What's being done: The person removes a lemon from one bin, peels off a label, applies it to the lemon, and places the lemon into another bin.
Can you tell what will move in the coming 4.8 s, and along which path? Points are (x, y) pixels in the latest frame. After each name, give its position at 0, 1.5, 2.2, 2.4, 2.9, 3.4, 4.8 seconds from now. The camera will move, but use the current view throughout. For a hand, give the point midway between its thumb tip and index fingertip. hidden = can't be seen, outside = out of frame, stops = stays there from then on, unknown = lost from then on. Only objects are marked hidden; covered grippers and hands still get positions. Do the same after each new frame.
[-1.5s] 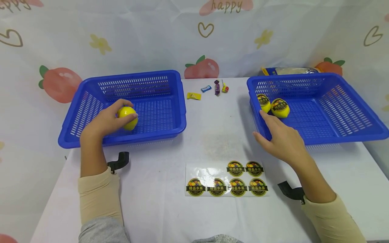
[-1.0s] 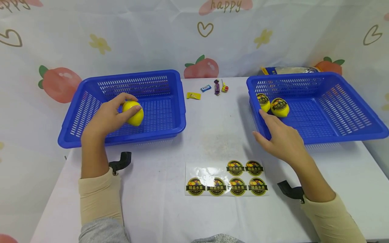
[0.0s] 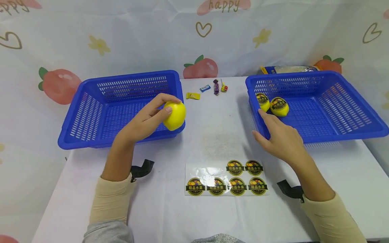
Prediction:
yellow lemon: (174, 115) (212, 135) (206, 132) (205, 130) (202, 130) (201, 127) (205, 128)
left hand: (172, 106) (216, 133) (205, 126) (204, 123) (203, 128) (199, 122) (202, 126)

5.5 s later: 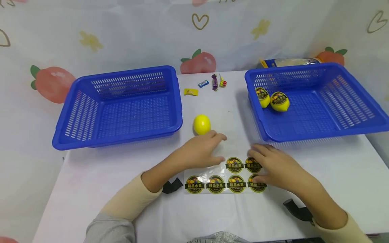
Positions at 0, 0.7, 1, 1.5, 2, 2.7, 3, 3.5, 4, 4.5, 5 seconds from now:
yellow lemon: (202, 125) (202, 125) (202, 125) (202, 125) (202, 125) (205, 126) (206, 124) (209, 123) (207, 124) (207, 125) (210, 130)
round black and gold sticker: (234, 165) (234, 165) (234, 166) (224, 129) (215, 121) (209, 120) (209, 120) (210, 120) (207, 122) (207, 123) (211, 126)
left hand: (224, 149) (232, 165) (231, 164) (220, 127) (211, 116) (203, 115) (204, 115) (204, 115) (203, 115) (203, 117) (206, 120)
right hand: (248, 168) (249, 171) (248, 171) (247, 166) (226, 137) (207, 125) (203, 125) (208, 126) (202, 125) (199, 128) (206, 133)

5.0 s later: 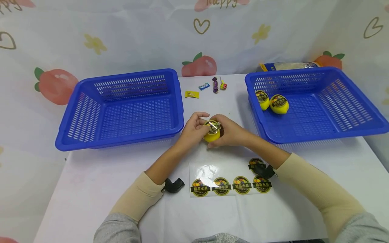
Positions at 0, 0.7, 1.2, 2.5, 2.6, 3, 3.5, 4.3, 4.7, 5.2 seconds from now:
right hand: (207, 135) (207, 136) (208, 137) (207, 137) (207, 137) (207, 136) (207, 136) (208, 135) (208, 126) (211, 122)

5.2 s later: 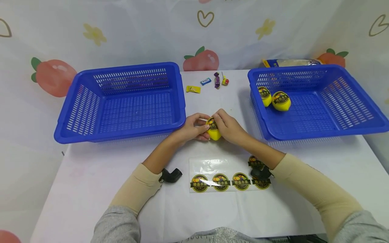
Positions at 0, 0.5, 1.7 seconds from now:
right hand: (212, 118) (217, 118) (217, 124)

